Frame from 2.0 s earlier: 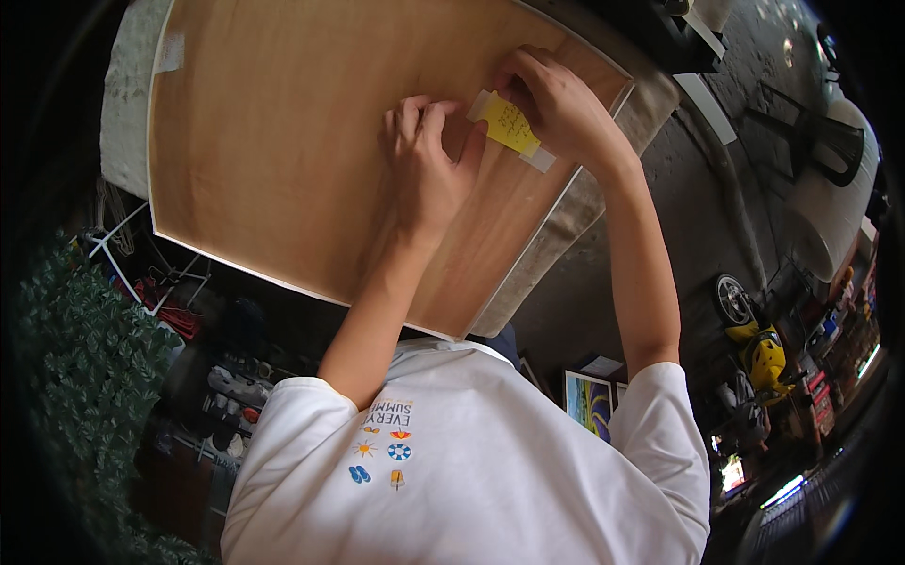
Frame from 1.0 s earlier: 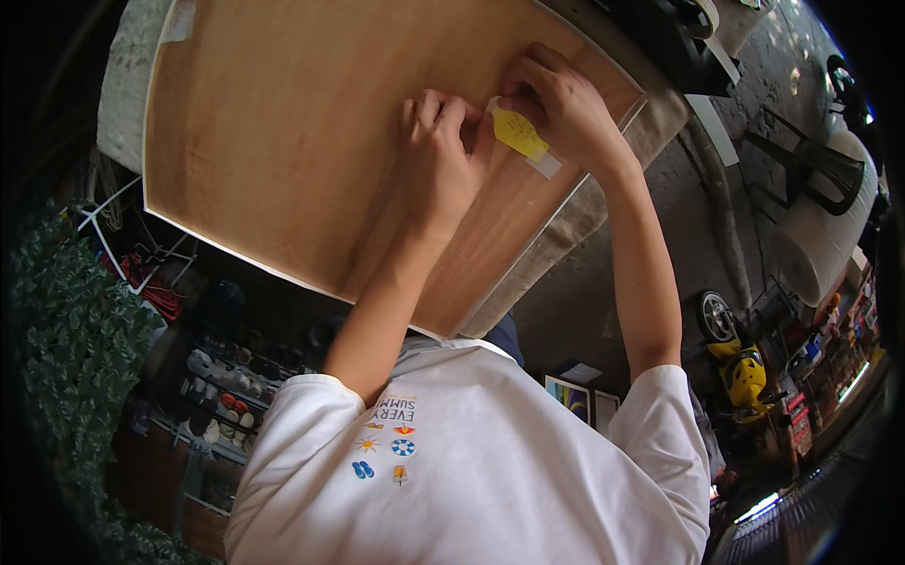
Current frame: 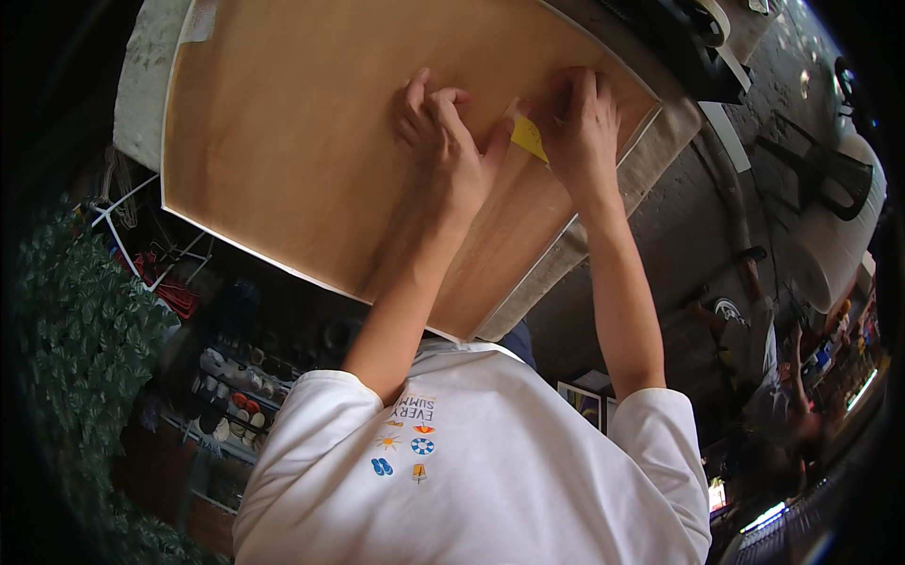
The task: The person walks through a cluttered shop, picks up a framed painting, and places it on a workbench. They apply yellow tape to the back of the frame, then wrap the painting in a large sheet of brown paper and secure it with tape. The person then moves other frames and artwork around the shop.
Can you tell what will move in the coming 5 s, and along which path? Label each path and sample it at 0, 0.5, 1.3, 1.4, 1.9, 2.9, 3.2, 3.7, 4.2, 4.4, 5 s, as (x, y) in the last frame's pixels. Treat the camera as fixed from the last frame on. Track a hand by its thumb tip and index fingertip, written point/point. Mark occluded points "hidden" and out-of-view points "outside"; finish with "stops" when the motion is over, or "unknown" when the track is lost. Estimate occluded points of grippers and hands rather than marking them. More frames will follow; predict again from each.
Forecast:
larger yellow handwritten note: (529, 137) (535, 124) (533, 125) (535, 123) (547, 136) stops
crumpled scrap of masking tape: hidden hidden hidden hidden hidden hidden hidden hidden hidden (768, 73) (479, 511)
left hand: (497, 121)/(461, 94) (475, 126)/(458, 96) (473, 125)/(456, 99) (474, 123)/(456, 99) (505, 112)/(463, 78) (293, 291)/(283, 279) (308, 354)/(308, 345) (481, 258)/(445, 243) (499, 253)/(453, 235) (585, 235)/(534, 171) (437, 520)/(419, 504)
right hand: (531, 105)/(560, 83) (523, 115)/(579, 99) (522, 108)/(580, 95) (519, 112)/(576, 98) (527, 152)/(590, 136) (730, 239)/(716, 244) outside outside unknown

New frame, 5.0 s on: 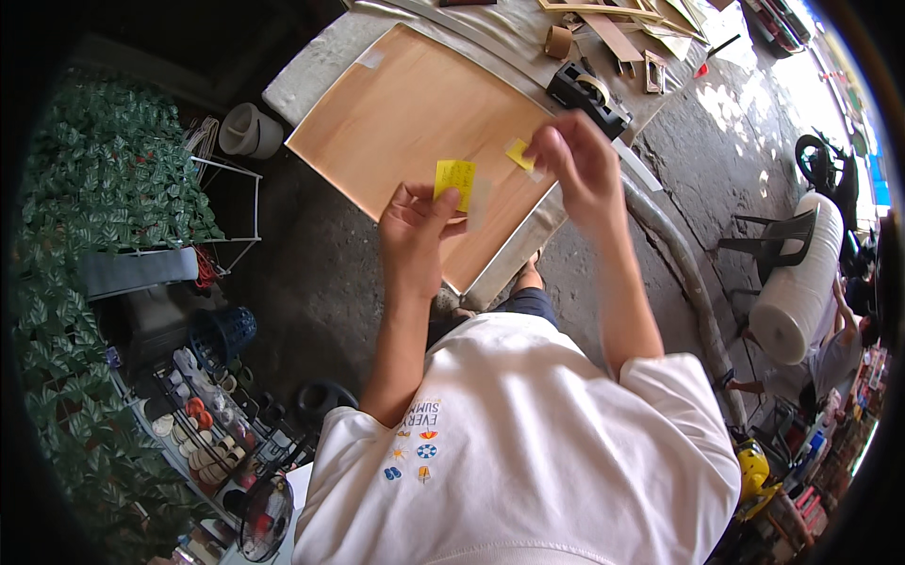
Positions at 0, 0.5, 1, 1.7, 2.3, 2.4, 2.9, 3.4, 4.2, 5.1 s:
smaller yellow handwritten note: (454, 184) (458, 214) (505, 206) (454, 213) (461, 225) (465, 228) (450, 181) (482, 168) (530, 188) (424, 209)
crumpled scrap of masking tape: (479, 198) (484, 218) (518, 219) (475, 234) (483, 245) (491, 248) (618, 232) (626, 138) hidden hidden
left hand: (455, 193)/(444, 195) (469, 220)/(462, 208) (501, 221)/(498, 213) (460, 230)/(461, 221) (467, 240)/(469, 233) (471, 242)/(473, 236) (457, 188)/(453, 185) (480, 172)/(473, 173) (531, 200)/(525, 195) (442, 231)/(452, 218)
right hand: (534, 139)/(534, 141) (488, 216)/(490, 228) (522, 220)/(523, 231) (480, 232)/(485, 225) (495, 244)/(495, 240) (500, 246)/(501, 242) (625, 235)/(625, 227) (626, 133)/(639, 137) (559, 190)/(546, 186) (463, 234)/(462, 231)

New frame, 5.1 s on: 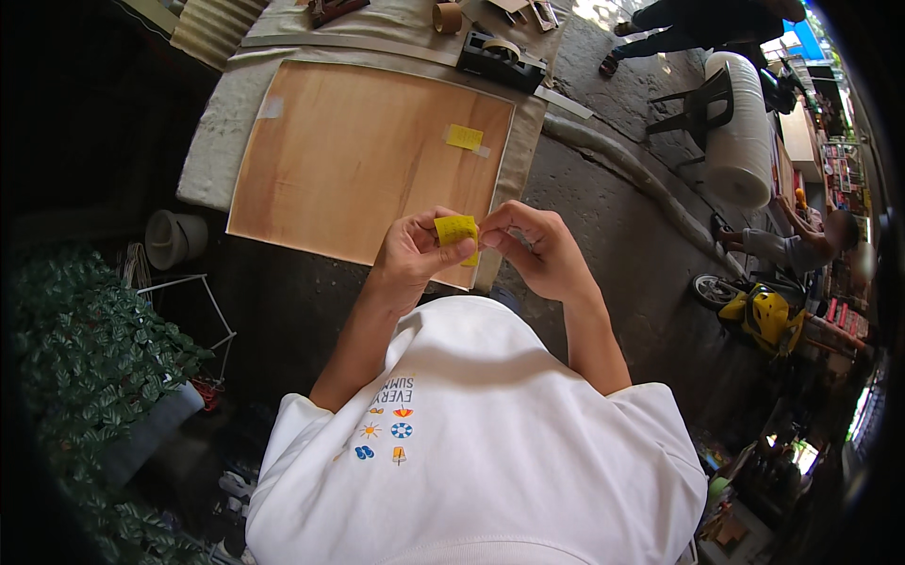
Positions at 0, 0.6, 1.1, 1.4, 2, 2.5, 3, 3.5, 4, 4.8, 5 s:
smaller yellow handwritten note: (457, 233) (451, 243) (466, 239) (472, 236) (477, 252) (463, 253) (460, 215) (456, 202) (449, 195) (455, 177) (455, 176)
left hand: (468, 244)/(467, 228) (456, 241)/(453, 232) (473, 234)/(468, 230) (485, 235)/(472, 231) (482, 248)/(469, 245) (470, 250)/(461, 249) (465, 214)/(457, 210) (455, 199)/(450, 195) (443, 191)/(437, 189) (451, 167)/(443, 167) (452, 168)/(444, 168)
right hand: (487, 238)/(485, 236) (481, 248)/(477, 248) (492, 246)/(500, 234) (499, 237)/(506, 234) (501, 249)/(507, 251) (486, 257)/(511, 257) (474, 220)/(480, 220) (473, 209)/(476, 211) (464, 199)/(469, 204) (468, 179)/(475, 186) (467, 179)/(474, 187)

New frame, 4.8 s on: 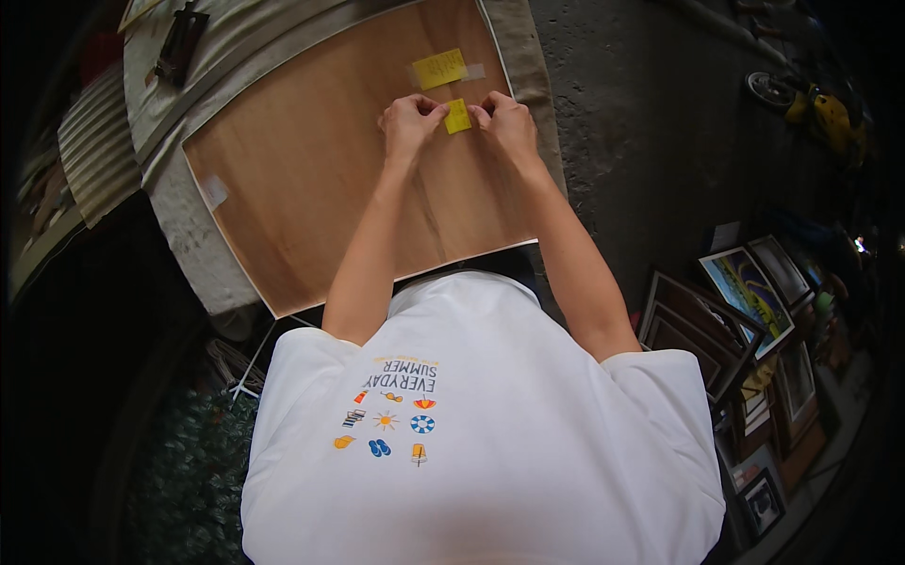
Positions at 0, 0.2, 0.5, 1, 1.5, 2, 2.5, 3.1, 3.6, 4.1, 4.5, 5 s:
short strip of masking tape: hidden hidden hidden hidden hidden hidden hidden outside outside (462, 125) (448, 125) (440, 128)
left hand: (444, 106)/(435, 109) (446, 107)/(436, 110) (446, 106)/(437, 110) (447, 106)/(438, 110) (448, 108)/(436, 108) (447, 107)/(436, 107) (465, 148)/(473, 121) (451, 154)/(455, 136) (448, 150)/(452, 133) (445, 132)/(433, 116) (441, 122)/(436, 121) (436, 120)/(430, 122)
right hand: (473, 107)/(485, 109) (471, 107)/(485, 109) (473, 107)/(486, 109) (472, 108)/(486, 111) (482, 102)/(503, 106) (487, 100)/(499, 105) outside outside outside (469, 126)/(477, 110) (455, 125)/(470, 122) (447, 123)/(468, 123)

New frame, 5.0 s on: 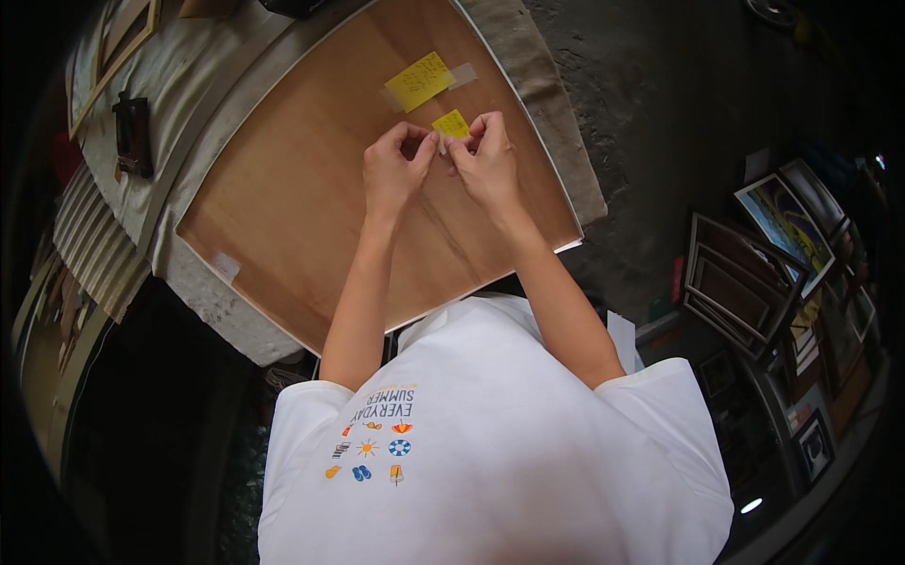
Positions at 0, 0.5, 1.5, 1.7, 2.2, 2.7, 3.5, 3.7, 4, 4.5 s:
left hand: (434, 137)/(428, 140) (435, 132)/(425, 138) (426, 134)/(418, 127) (433, 143)/(424, 130) (428, 125)/(420, 129) (426, 131)/(427, 112) (428, 128)/(419, 126) (429, 127)/(420, 127) (415, 131)/(395, 131) (398, 138)/(391, 138)
right hand: (448, 137)/(472, 130) (445, 133)/(467, 129) (442, 134)/(464, 129) (475, 156)/(493, 152) (441, 160)/(458, 147) (442, 146)/(449, 143) (440, 146)/(443, 142) (438, 147)/(442, 147) (451, 135)/(463, 135) (447, 119)/(468, 109)

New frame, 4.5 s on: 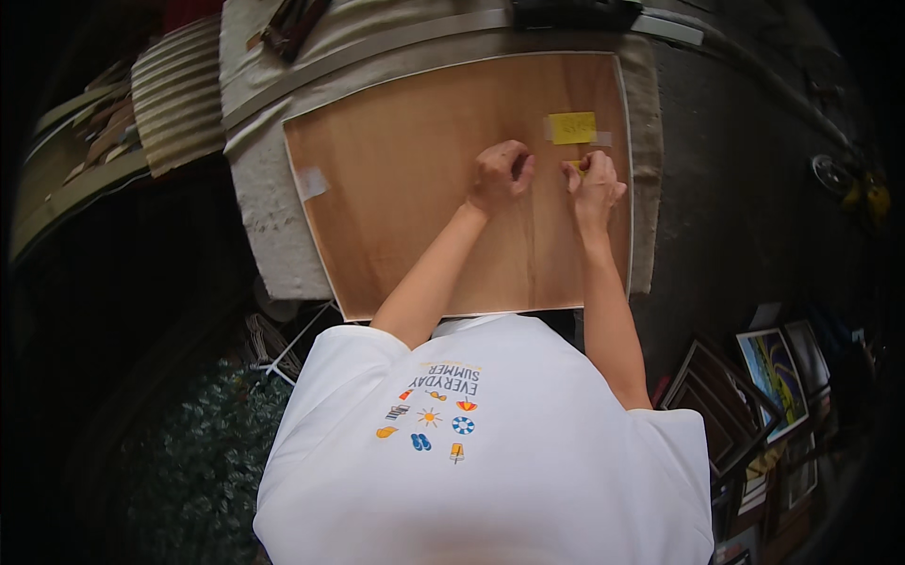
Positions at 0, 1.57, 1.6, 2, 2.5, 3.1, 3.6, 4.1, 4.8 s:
painting with plywood backing: (464, 184) (464, 184) (464, 184) (472, 172) (490, 170) (748, 333) (719, 377) (721, 432) (650, 446)
larger yellow handwritten note: (573, 127) (573, 127) (573, 127) (571, 113) (634, 148) (756, 404) (703, 432) hidden hidden
smaller yellow handwritten note: (574, 167) (574, 167) (574, 167) (562, 149) (610, 204) (731, 404) (699, 424) hidden hidden
left hand: (530, 159)/(525, 156) (440, 240)/(417, 229) (444, 236)/(421, 225) (470, 224)/(446, 210) (444, 244)/(439, 216) (703, 278)/(711, 276) (755, 296)/(752, 296) (768, 351)/(748, 359) (720, 338)/(722, 328)
right hand: (566, 165)/(585, 164) (600, 222)/(603, 227) (596, 220)/(599, 224) (624, 193)/(590, 194) (627, 294)/(619, 261) (700, 430)/(712, 430) (689, 456)/(702, 451) (688, 479)/(692, 479) (653, 473)/(647, 475)

